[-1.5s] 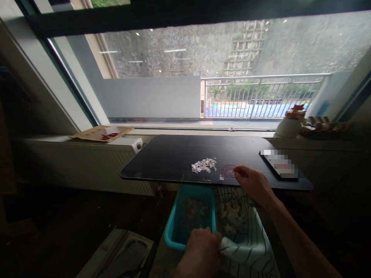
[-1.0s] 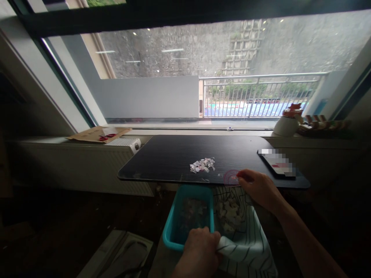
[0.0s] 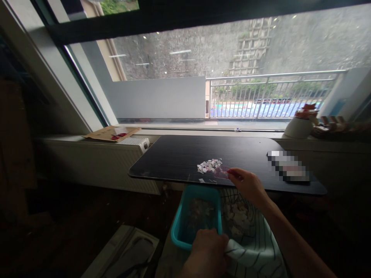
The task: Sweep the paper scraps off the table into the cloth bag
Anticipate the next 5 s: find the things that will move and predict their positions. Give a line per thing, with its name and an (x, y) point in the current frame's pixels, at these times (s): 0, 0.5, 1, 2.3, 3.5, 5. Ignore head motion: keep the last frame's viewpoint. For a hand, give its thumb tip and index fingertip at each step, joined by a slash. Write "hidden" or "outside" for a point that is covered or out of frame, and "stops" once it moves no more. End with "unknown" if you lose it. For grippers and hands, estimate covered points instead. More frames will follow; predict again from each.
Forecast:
pink transparent protractor: (221, 173) (211, 176) (227, 165) (245, 178) (277, 176) (224, 174)
right hand: (229, 174)/(226, 173) (220, 177)/(217, 176) (234, 167)/(232, 167) (254, 179)/(251, 178) (286, 182)/(284, 179) (232, 176)/(228, 175)

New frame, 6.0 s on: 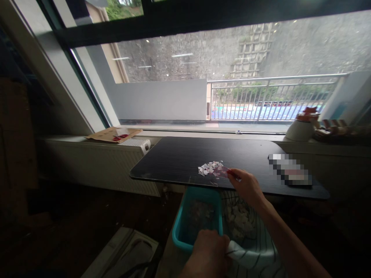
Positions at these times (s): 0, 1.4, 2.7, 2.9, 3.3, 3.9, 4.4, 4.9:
pink transparent protractor: (221, 173) (219, 175) (217, 183) (218, 178) (215, 180) (221, 168) (220, 170) (213, 174)
right hand: (229, 176)/(226, 174) (229, 176)/(225, 175) (227, 185)/(223, 184) (228, 182)/(224, 180) (224, 184)/(220, 183) (228, 172)/(226, 171) (227, 173)/(224, 172) (220, 173)/(219, 171)

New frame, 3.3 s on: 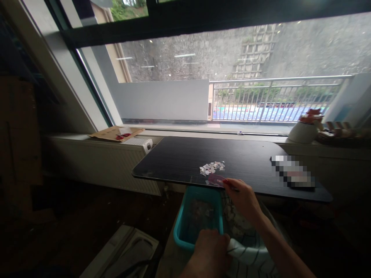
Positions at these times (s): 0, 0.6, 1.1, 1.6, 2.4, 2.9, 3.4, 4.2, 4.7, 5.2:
pink transparent protractor: (216, 180) (222, 168) (222, 170) (214, 173) (216, 179) (211, 177) (210, 172) (210, 181) (229, 168) (231, 164)
right hand: (225, 184)/(221, 183) (230, 172)/(228, 171) (228, 173)/(225, 172) (222, 173)/(220, 171) (225, 179)/(222, 178) (218, 177)/(216, 175) (217, 173)/(214, 172) (218, 182)/(215, 181) (236, 170)/(234, 167) (236, 164)/(234, 163)

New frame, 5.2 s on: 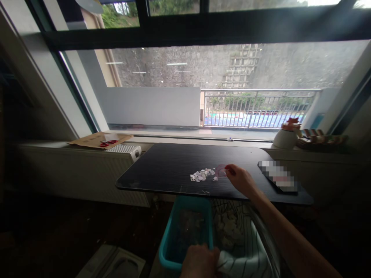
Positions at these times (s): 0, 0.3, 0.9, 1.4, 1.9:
pink transparent protractor: (221, 171) (224, 172) (225, 171) (231, 173) (227, 175)
right hand: (226, 171)/(224, 170) (231, 173)/(228, 171) (232, 172)/(229, 170) (237, 173)/(234, 171) (235, 175)/(232, 174)

